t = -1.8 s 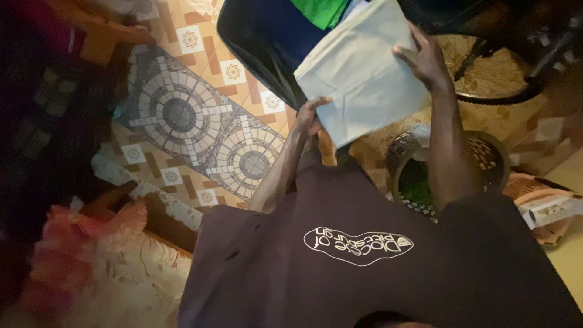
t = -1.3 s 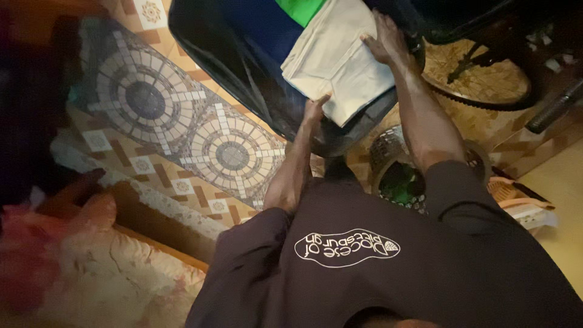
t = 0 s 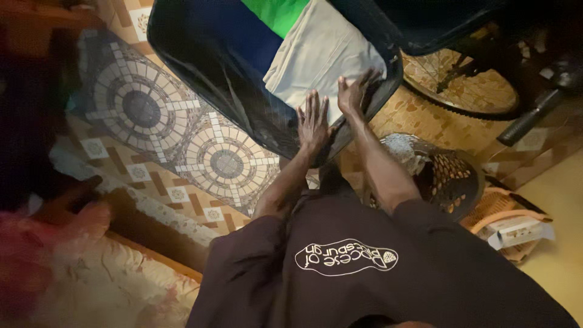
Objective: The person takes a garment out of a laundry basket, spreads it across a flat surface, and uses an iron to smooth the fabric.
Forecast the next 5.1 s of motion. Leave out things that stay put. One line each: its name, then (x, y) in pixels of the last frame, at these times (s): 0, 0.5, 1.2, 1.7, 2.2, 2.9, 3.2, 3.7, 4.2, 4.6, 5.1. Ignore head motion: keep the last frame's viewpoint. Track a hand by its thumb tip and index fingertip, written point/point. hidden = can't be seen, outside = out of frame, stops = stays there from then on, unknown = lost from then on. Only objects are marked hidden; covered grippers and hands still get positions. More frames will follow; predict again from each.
folded beige garment: (323, 59) outside stops
maroon shorts: hidden hidden (490, 66) (490, 66) (490, 66) (481, 41) (478, 10) (476, 58) (539, 51) (506, 100) (501, 59)
left hand: (337, 127)/(326, 94) (341, 118)/(338, 95) (353, 88)/(367, 63) (401, 45)/(424, 23) (447, 33)/(471, 15) (458, 30)/(477, 12) (464, 34)/(492, 3) outside outside outside outside
right hand: (338, 78)/(375, 65) (352, 108)/(365, 97) (384, 102)/(396, 103) (428, 69)/(438, 75) (463, 44)/(469, 52) (524, 19)/(526, 28) (525, 2)/(527, 11) (572, 48)/outside outside outside outside

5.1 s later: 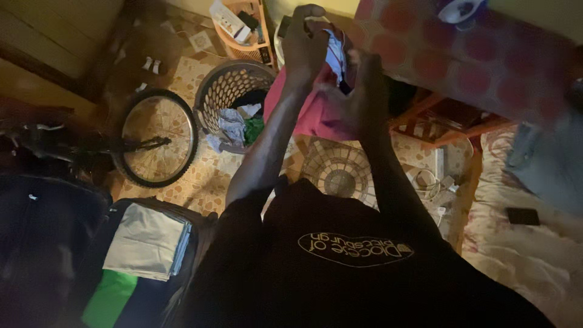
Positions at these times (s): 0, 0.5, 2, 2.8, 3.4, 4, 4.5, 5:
maroon shorts: (319, 100) (310, 96) (314, 87) (324, 101) (306, 100) (295, 102) (305, 102) (313, 87)
left hand: (319, 29)/(317, 13) (301, 12)/(294, 3) (310, 67)/(296, 70) (325, 82)/(313, 81) (323, 58)/(306, 58) (309, 74)/(297, 80) (307, 79)/(296, 78) (328, 63)/(316, 62)
right hand: (323, 82)/(345, 62) (321, 66)/(332, 72) (318, 58)/(312, 49) (321, 63)/(318, 60) (304, 46)/(289, 46) (306, 38)/(286, 35) (308, 33)/(307, 38) (300, 41)/(308, 37)

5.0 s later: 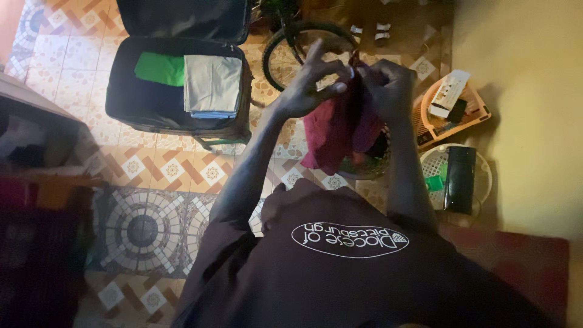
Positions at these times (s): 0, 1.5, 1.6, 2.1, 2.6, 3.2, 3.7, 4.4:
maroon shorts: (339, 120) (352, 126) (361, 110) (371, 122) (345, 145) (383, 144) (388, 136) (394, 112)
left hand: (346, 91)/(344, 80) (344, 85)/(339, 69) (350, 128)/(349, 112) (354, 122)/(362, 109) (388, 119)/(383, 114) (348, 130)/(335, 119) (341, 113)/(339, 103) (330, 78)/(325, 68)
right hand: (362, 71)/(368, 78) (372, 79)/(386, 74) (385, 73)/(404, 64) (413, 103)/(427, 100) (382, 132)/(393, 95) (428, 133)/(434, 113) (457, 129)/(468, 123) (468, 104)/(477, 93)

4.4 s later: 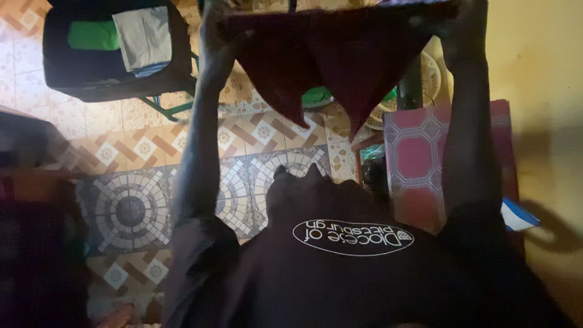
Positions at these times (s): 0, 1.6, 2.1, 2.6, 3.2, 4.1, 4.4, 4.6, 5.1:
maroon shorts: (332, 56) hidden hidden (431, 109) (409, 135) (383, 149) (376, 149) (376, 154) (378, 158)

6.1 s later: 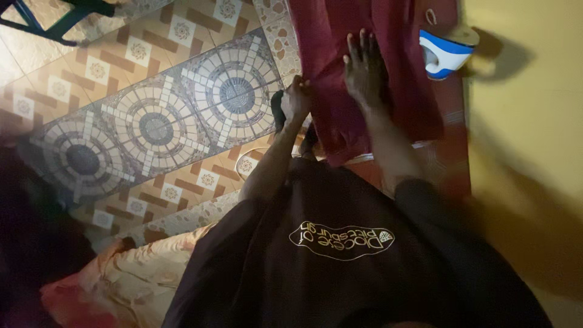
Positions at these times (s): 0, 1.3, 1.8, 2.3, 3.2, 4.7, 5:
maroon shorts: (364, 77) (369, 84) (372, 88) (362, 84) (377, 81) (373, 69) (375, 68)
blue and white iron: (445, 53) (445, 53) (445, 53) (444, 33) (359, 83) (360, 75) (353, 83)
left hand: (310, 82)/(305, 83) (339, 124)/(333, 132) (335, 123)/(336, 127) (347, 120)/(341, 112) (332, 99)/(322, 83) (317, 72)/(313, 74) (318, 66)/(305, 66)
right hand: (348, 57)/(354, 35) (363, 109)/(371, 98) (373, 107)/(379, 96) (441, 44)/(463, 49) (352, 77)/(361, 55) (353, 68)/(363, 46) (345, 78)/(351, 57)

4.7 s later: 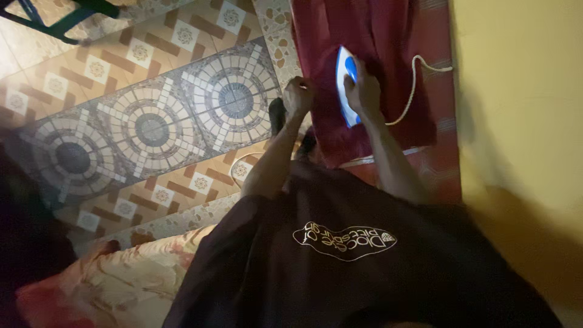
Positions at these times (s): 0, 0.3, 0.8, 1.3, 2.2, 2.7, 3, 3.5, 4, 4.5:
maroon shorts: (363, 80) (365, 79) (366, 83) (367, 82) (363, 72) (363, 77) (362, 80) (360, 88) (357, 94) (354, 91)
blue and white iron: (351, 87) (345, 94) (340, 103) (332, 103) (335, 96) (333, 101) (349, 81) (335, 79) (323, 81) (318, 84)
left hand: (309, 82)/(305, 84) (310, 77)/(298, 76) (312, 78)/(307, 81) (311, 79)/(305, 81) (312, 84)/(303, 83) (311, 88)/(304, 90) (309, 90)/(301, 93) (310, 93)/(302, 95) (305, 94)/(298, 98) (308, 75)/(297, 71)
right hand: (344, 78)/(354, 58) (336, 88)/(342, 68) (332, 97)/(337, 75) (325, 98)/(330, 76) (328, 90)/(335, 66) (328, 94)/(335, 70) (345, 72)/(356, 52) (329, 71)/(340, 52) (319, 70)/(329, 49) (317, 76)/(325, 54)

